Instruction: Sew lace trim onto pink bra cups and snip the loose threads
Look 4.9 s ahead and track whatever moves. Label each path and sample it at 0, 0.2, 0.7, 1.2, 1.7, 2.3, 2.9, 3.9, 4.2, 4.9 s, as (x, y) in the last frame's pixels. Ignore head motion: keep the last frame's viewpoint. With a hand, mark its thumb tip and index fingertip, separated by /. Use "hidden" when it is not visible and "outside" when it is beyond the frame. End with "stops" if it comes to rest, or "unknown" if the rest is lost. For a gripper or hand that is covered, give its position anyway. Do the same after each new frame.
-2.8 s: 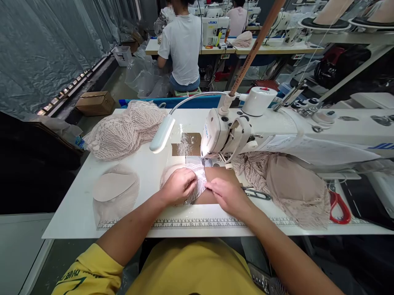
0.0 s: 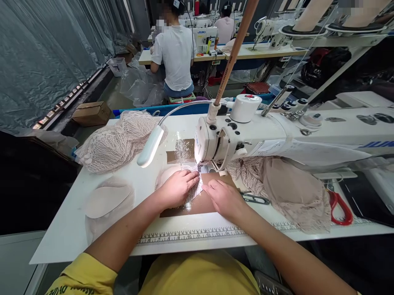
pink lace bra cup: (182, 180) (180, 175) (176, 168) (174, 164) (175, 165) (184, 193) (186, 194) (185, 189) (183, 183) (181, 170)
left hand: (190, 188)/(200, 178) (190, 182)/(199, 174) (192, 180)/(200, 177) (190, 174)/(199, 169) (190, 174)/(198, 168) (192, 178)/(195, 174) (195, 182)/(199, 174) (193, 183)/(199, 174) (191, 184)/(200, 175) (195, 180)/(200, 175)
right hand: (213, 192)/(204, 190) (212, 188)/(203, 185) (210, 183)/(200, 177) stops

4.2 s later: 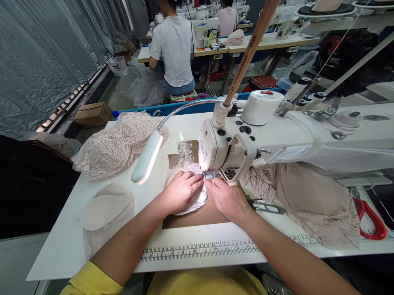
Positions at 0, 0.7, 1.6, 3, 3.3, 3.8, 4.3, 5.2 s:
pink lace bra cup: (187, 190) (184, 176) (184, 172) (185, 173) (184, 173) stops
left hand: (195, 190)/(205, 181) (200, 187)/(205, 181) (201, 197)/(205, 186) (198, 191)/(199, 188) (198, 189)/(196, 191) (202, 194)/(205, 192) (202, 194)/(205, 189) (202, 194)/(207, 190)
right hand: (214, 187)/(204, 180) (215, 188)/(204, 182) (215, 186)/(205, 180) (217, 188)/(205, 181) (217, 189)/(206, 181) (213, 191)/(203, 187) (215, 189)/(204, 184) (215, 192)/(204, 188)

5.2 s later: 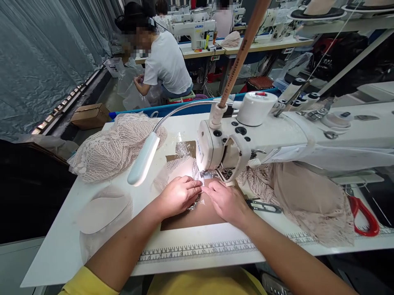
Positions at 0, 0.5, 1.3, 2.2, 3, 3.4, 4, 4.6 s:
pink lace bra cup: (179, 173) (177, 170) (165, 165) stops
pink lace bra cup: (104, 220) (104, 220) (104, 220) (188, 224) (198, 213) (199, 211) (192, 207) (189, 204)
left hand: (200, 195)/(205, 190) (197, 187)/(202, 180) (183, 173)/(185, 164) (183, 209)/(191, 194) (186, 181)/(191, 182) (200, 197)/(203, 192) (195, 194)/(201, 178) (200, 198)/(203, 191)
right hand: (213, 192)/(202, 189) (212, 189)/(201, 180) (209, 189)/(201, 184) (208, 206)/(204, 208) (208, 194)/(204, 193) (208, 193)/(203, 184) (208, 191)/(203, 182) (214, 188)/(204, 187)

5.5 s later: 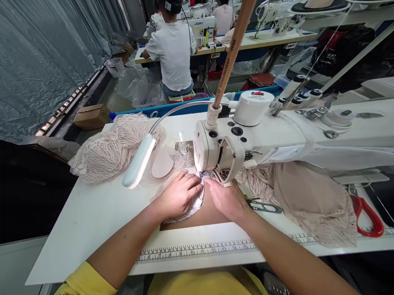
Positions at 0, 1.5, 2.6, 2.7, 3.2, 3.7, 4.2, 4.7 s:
pink lace bra cup: (185, 197) (185, 183) (184, 181) (184, 181) (183, 178) (182, 177) (182, 176) (181, 173)
left hand: (194, 195)/(205, 186) (193, 185)/(200, 177) (197, 193)/(204, 182) (196, 193)/(204, 184) (198, 192)/(203, 180) (199, 195)/(204, 187) (197, 193)/(203, 183) (196, 188)/(203, 182)
right hand: (213, 184)/(204, 180) (211, 186)/(200, 179) (213, 187)/(202, 179) (213, 188)/(201, 181) (215, 189)/(202, 183) (213, 192)/(203, 189) (213, 197)/(204, 196) (214, 190)/(202, 183)

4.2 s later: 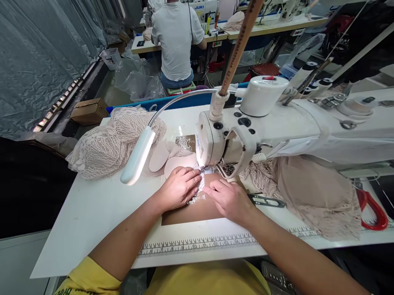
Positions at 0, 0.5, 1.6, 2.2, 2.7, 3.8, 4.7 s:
pink lace bra cup: (183, 171) (182, 168) (181, 180) (178, 179) (177, 175) (173, 168) (192, 206)
black thread snips: (268, 201) (268, 201) (268, 201) (268, 201) (268, 201) (268, 201) (249, 198)
left hand: (199, 188)/(205, 178) (197, 183)/(205, 177) (199, 189)/(199, 183) (201, 187)/(204, 176) (201, 185)/(204, 175) (198, 180)/(198, 167) (190, 194)/(187, 170)
right hand: (214, 192)/(206, 191) (216, 185)/(203, 178) (217, 181)/(207, 175) (215, 189)/(206, 188) (214, 193)/(205, 192) (210, 185)/(199, 176) (263, 201)/(245, 193)

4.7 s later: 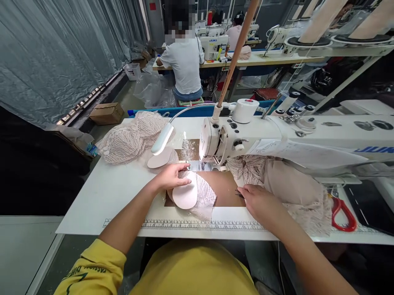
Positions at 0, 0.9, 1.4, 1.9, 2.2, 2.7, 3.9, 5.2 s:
pink lace bra cup: (160, 160) (160, 160) (160, 160) (160, 160) (160, 160) (160, 160) (160, 160) (172, 205)
pink lace bra cup: (192, 193) (189, 208) (187, 209) (185, 210) (186, 211) (194, 209) (190, 216) (211, 219)
black thread snips: (240, 194) (199, 183) (197, 183) (193, 185) (194, 183) (206, 184) (192, 187) (191, 179)
left hand: (191, 182)/(191, 165) (195, 187)/(197, 190) (194, 189)/(187, 194) (194, 191)/(183, 195) (194, 192)/(194, 195) unknown
right hand: (251, 197)/(237, 190) (203, 185)/(195, 179) (199, 187)/(196, 185) (196, 187)/(193, 189) (194, 187)/(192, 178) (203, 190)/(203, 191) (195, 187)/(191, 188) (187, 182)/(193, 189)

